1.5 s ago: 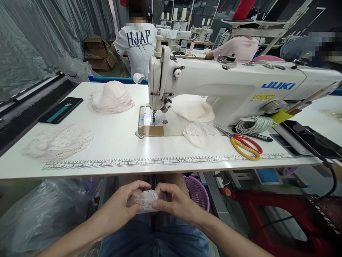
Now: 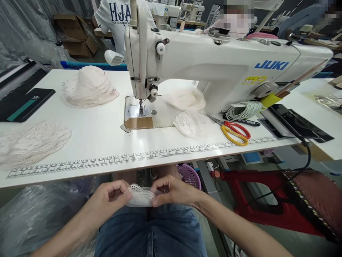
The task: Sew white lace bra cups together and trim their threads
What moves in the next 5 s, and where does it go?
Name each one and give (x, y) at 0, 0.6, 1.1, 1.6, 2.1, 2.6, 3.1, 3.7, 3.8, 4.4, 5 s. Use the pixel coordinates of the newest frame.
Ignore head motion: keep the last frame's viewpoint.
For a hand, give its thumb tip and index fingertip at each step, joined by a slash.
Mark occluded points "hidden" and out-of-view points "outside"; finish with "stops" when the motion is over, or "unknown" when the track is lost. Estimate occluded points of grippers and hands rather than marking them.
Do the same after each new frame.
white lace bra cup: (141, 196) (139, 199) (142, 205) (143, 203) (143, 202) (144, 201) (137, 199) (131, 136) (132, 135) (138, 132) (137, 116)
left hand: (138, 190)/(129, 203) (134, 192)/(126, 204) (141, 200)/(142, 195) (144, 205)/(146, 203) (143, 195)/(140, 208) (143, 197)/(143, 203) (136, 190)/(135, 199) (140, 119)/(140, 124) (141, 119)/(141, 123) (140, 120)/(142, 125) (137, 109)/(141, 115)
right hand: (153, 207)/(152, 202) (146, 210)/(150, 209) (146, 218)/(148, 208) (144, 206)/(151, 203) (142, 211)/(149, 204) (142, 203)/(149, 202) (139, 193)/(144, 199) (157, 119)/(149, 120) (155, 121)/(147, 123) (149, 125)/(145, 125) (143, 127)/(142, 116)

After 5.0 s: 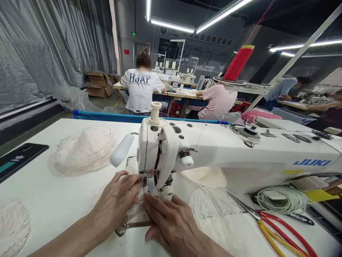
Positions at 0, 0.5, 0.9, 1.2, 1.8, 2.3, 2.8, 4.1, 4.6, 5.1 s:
white lace bra cup: (135, 206) (135, 190) (135, 188) (134, 183) (132, 178) (134, 223) (138, 211) (136, 196) (137, 194) (137, 190)
left hand: (137, 191)/(141, 201) (138, 198)/(144, 207) (141, 201)/(142, 208) (142, 198)/(143, 208) (141, 185)/(142, 195) (147, 225)/(141, 223) (147, 202)/(148, 194) (138, 217)/(145, 216) (148, 220)/(152, 205) (148, 220)/(153, 204)
right hand: (141, 238)/(143, 202) (144, 235)/(145, 198) (141, 241)/(146, 206) (141, 238)/(148, 205) (145, 237)/(148, 203) (143, 240)/(148, 213) (145, 224)/(148, 192) (150, 240)/(153, 221) (149, 246)/(155, 227) (150, 245)/(153, 219)

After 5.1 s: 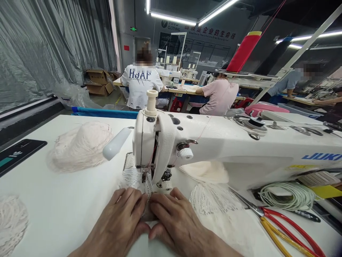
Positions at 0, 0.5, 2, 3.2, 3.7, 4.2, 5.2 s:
white lace bra cup: (135, 186) (132, 178) (118, 198) hidden hidden outside outside
left hand: (147, 215)/(151, 199) (147, 205)/(149, 193) (130, 166)/(126, 173) unknown
right hand: (147, 241)/(151, 214) (146, 225)/(147, 195) (152, 213)/(148, 202) unknown

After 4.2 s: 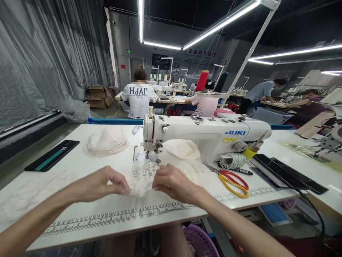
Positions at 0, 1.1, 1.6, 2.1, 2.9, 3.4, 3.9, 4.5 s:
white lace bra cup: (141, 180) (126, 195) (129, 180) (128, 170) (128, 167) (129, 160) (130, 157) (131, 155)
left hand: (129, 192)/(132, 196) (141, 173)/(140, 176) (143, 163)/(140, 167) (145, 163)/(147, 168) unknown
right hand: (156, 187)/(157, 190) (148, 183)/(155, 181) (155, 166)/(152, 166) (154, 170)/(152, 173) (156, 170)/(156, 175) (152, 170)/(150, 168) (151, 174)/(150, 169) (150, 173)/(149, 168)

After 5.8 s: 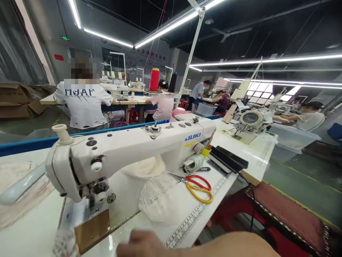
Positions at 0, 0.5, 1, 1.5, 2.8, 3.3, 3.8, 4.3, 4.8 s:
white lace bra cup: (97, 209) (136, 204) (168, 201) stops
white lace bra cup: (159, 199) (191, 193) outside outside outside outside outside (84, 225) (82, 219)
right hand: outside/(113, 236) (194, 178)/(195, 187) outside outside outside/(78, 256) (98, 221)/(93, 227) outside/(93, 243) (91, 226)/(91, 205) (94, 231)/(99, 236)

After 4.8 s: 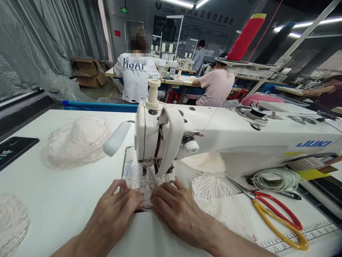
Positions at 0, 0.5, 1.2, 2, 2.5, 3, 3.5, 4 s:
left hand: (137, 197)/(144, 204) (145, 194)/(150, 195) (145, 201)/(146, 206) (141, 204)/(148, 206) (141, 204)/(148, 204) (139, 198)/(144, 205) (141, 200)/(146, 203) (146, 206)/(151, 201)
right hand: (154, 202)/(156, 208) (150, 204)/(157, 203) (156, 199)/(154, 204) (158, 203)/(155, 210) (157, 202)/(153, 208) (152, 206)/(155, 209) (154, 205)/(156, 211) (145, 222)/(157, 210)

